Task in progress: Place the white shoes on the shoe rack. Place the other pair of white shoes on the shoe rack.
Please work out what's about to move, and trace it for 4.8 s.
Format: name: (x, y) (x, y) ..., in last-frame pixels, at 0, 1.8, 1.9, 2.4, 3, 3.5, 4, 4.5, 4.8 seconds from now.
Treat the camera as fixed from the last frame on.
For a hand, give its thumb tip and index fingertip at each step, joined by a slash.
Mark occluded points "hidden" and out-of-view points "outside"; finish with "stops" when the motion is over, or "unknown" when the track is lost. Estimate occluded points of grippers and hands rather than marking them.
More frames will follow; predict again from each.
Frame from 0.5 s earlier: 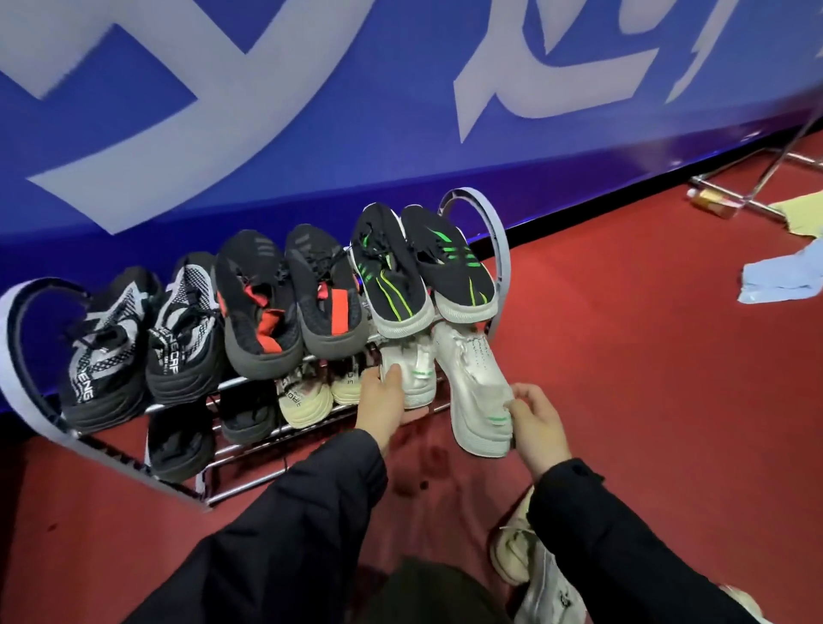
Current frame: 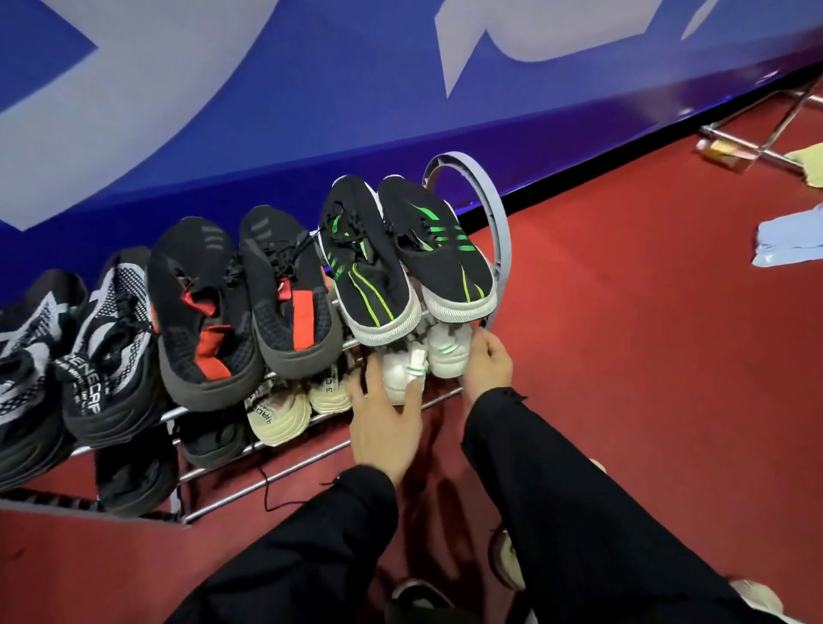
white sneaker with green accents: (404, 369) (390, 358) stops
white lace-up sneaker: (521, 612) (570, 617) (575, 609) (593, 581) (574, 561) (365, 549) (225, 503) (212, 483) (217, 488)
white lace-up sneaker: (761, 600) (761, 600) (761, 600) (761, 600) outside (464, 576) (294, 497) (257, 466) (253, 469)
left hand: (415, 382)/(381, 354) (507, 533)/(500, 507) (523, 570)/(513, 539) (554, 592)/(542, 559) (531, 554)/(523, 537) (348, 540)/(348, 543) (223, 507)/(218, 514) (220, 471)/(228, 476) (220, 483)/(209, 489)
right hand: (472, 331)/(462, 334) (592, 522)/(584, 526) (602, 559)/(602, 564) (617, 594)/(603, 608) (724, 615)/(695, 603) (503, 594)/(499, 589) (331, 500)/(334, 500) (278, 460)/(282, 449) (259, 456)/(288, 448)

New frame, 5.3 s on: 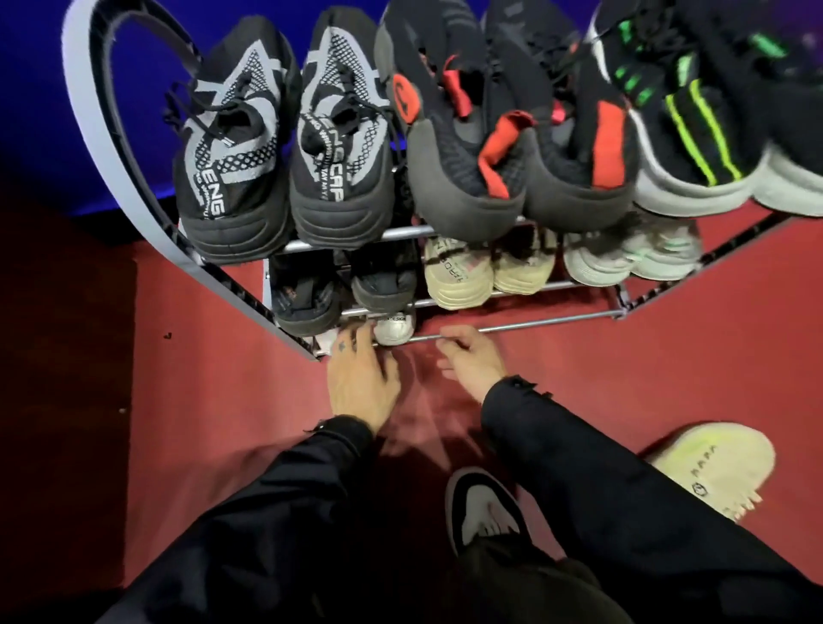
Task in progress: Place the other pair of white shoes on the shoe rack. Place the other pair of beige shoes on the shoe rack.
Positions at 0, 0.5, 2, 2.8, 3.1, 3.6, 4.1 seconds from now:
white lace-up sneaker: (329, 341) (345, 333) stops
beige sneaker: (711, 473) (694, 466) (576, 382) (453, 321) (461, 326) (461, 322) (461, 319)
beige sneaker: outside outside (756, 490) (543, 339) (514, 316) (505, 311) (505, 312)
left hand: (386, 361)/(372, 336) (602, 475)/(603, 455) (558, 437)/(564, 441) (441, 323)/(435, 329) (479, 342)/(452, 314) (459, 342)/(448, 310) (454, 345)/(438, 313)
right hand: (440, 345)/(439, 336) (649, 500)/(648, 504) (688, 507)/(697, 476) (542, 353)/(549, 330) (516, 308)/(527, 304) (506, 310)/(512, 303) (511, 325)/(511, 314)

